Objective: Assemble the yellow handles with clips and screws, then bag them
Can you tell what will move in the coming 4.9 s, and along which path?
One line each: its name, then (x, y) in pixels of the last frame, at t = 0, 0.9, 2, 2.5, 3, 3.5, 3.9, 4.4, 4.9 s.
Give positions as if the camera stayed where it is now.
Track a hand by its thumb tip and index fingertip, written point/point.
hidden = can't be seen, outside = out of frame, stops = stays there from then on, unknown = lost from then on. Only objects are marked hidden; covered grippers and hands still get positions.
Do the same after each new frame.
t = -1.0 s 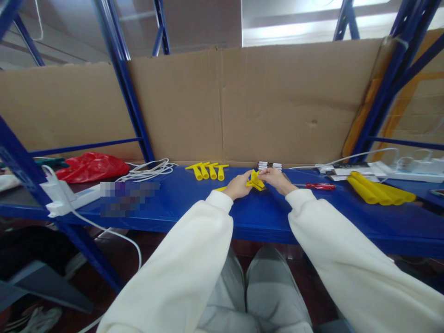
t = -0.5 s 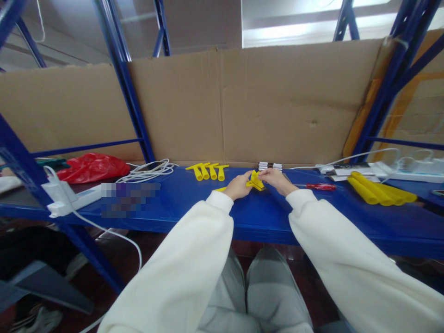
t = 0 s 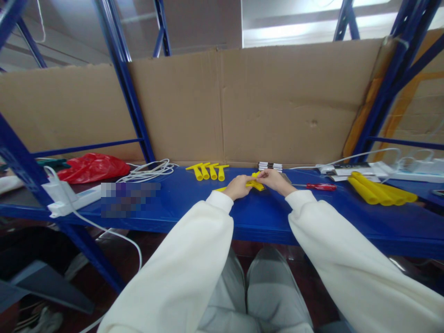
yellow T-shaped scraper handle: (254, 184) (252, 186) (245, 187) stops
left hand: (250, 186)/(257, 178) (253, 187)/(264, 182) (254, 189)/(262, 184) (254, 189)/(262, 184) (253, 189)/(262, 185) (254, 189)/(262, 186) (254, 189)/(263, 186) (255, 188)/(262, 186) (254, 186)/(263, 182)
right hand: (255, 180)/(258, 179) (259, 178)/(262, 177) (278, 179)/(273, 182) (275, 179)/(272, 181) (269, 174)/(269, 176) (261, 177)/(261, 180) (261, 177)/(260, 178) (261, 177)/(259, 179) (261, 173)/(260, 169)

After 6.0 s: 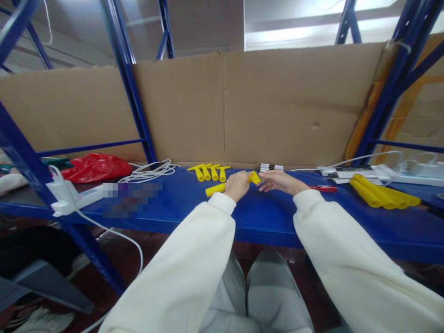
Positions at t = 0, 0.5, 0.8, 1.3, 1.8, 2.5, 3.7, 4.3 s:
yellow T-shaped scraper handle: (243, 183) (230, 159) (225, 172) (236, 191) stops
left hand: (246, 180)/(252, 176) (236, 154)/(235, 158) (225, 147)/(223, 159) (248, 179)/(246, 176) (248, 183)/(247, 181) (252, 183)/(249, 182) stops
right hand: (257, 175)/(256, 178) (287, 181)/(283, 180) (285, 180)/(280, 180) (285, 182)/(284, 181) (282, 178)/(280, 177) (255, 178)/(257, 180) (253, 180)/(253, 181) (255, 180)/(253, 182)

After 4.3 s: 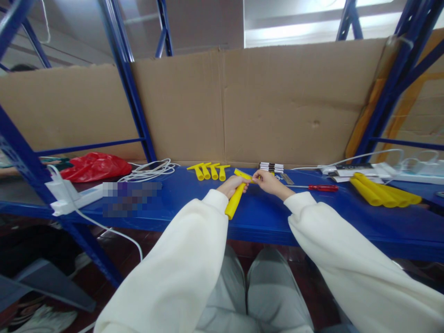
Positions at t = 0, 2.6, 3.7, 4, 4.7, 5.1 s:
red-handled screwdriver: (318, 188) hidden (292, 176) stops
left hand: (251, 182)/(249, 181) (241, 181)/(241, 178) stops

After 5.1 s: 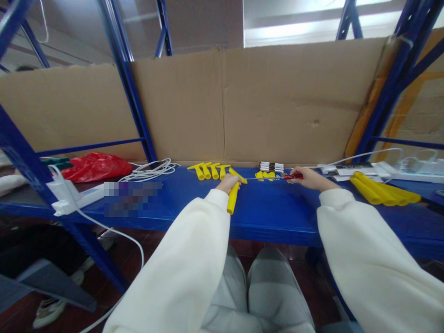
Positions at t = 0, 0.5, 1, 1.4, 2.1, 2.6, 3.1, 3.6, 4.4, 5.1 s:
red-handled screwdriver: (290, 177) (290, 177) (286, 176) (285, 177) (285, 180) (286, 179) (284, 181) stops
left hand: (242, 182)/(243, 180) (242, 182)/(242, 180) (240, 182)/(240, 182) (237, 182)/(238, 183) (237, 182)/(238, 181) (238, 184)/(239, 183) (235, 184)/(235, 181) stops
right hand: (289, 180)/(290, 177) (289, 180)/(289, 178) (288, 177)/(286, 176) (285, 179)/(283, 179) (282, 182)/(283, 182) (283, 180)/(284, 180) (281, 182)/(284, 180) (280, 186)/(282, 181) (279, 185)/(283, 186) (278, 185)/(279, 186)

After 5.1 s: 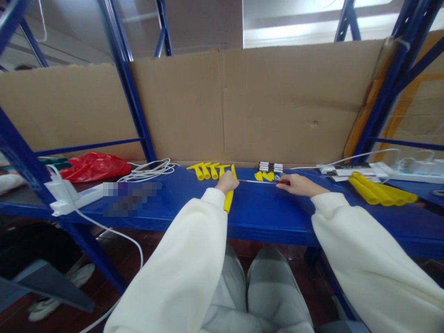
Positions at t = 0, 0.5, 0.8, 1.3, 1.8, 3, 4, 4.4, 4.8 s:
left hand: (235, 182)/(232, 178) (234, 183)/(231, 178) (234, 183)/(232, 180) (238, 182)/(239, 183) (244, 186)/(244, 179) (239, 189)/(242, 187) stops

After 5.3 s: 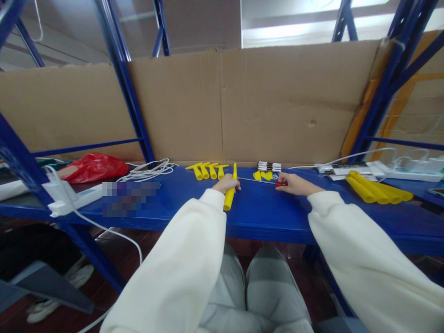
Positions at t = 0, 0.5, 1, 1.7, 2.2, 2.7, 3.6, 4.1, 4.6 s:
yellow T-shaped scraper handle: (231, 191) (231, 191) (231, 191) (231, 191) (233, 189) (244, 175) (245, 175) stops
left hand: (239, 189)/(238, 184) (239, 189)/(239, 183) (238, 189)/(239, 185) (239, 188)/(240, 185) (242, 183)/(242, 175) (239, 179)/(247, 169) (240, 181)/(256, 174) (240, 182)/(255, 175) (240, 183)/(252, 176)
right hand: (276, 187)/(278, 185) (275, 188)/(277, 186) (275, 186)/(276, 188) (276, 184)/(276, 186) (277, 184)/(278, 185) (285, 188)/(283, 188) (274, 173)/(269, 171) (281, 177)/(273, 176) (276, 180)/(272, 179)

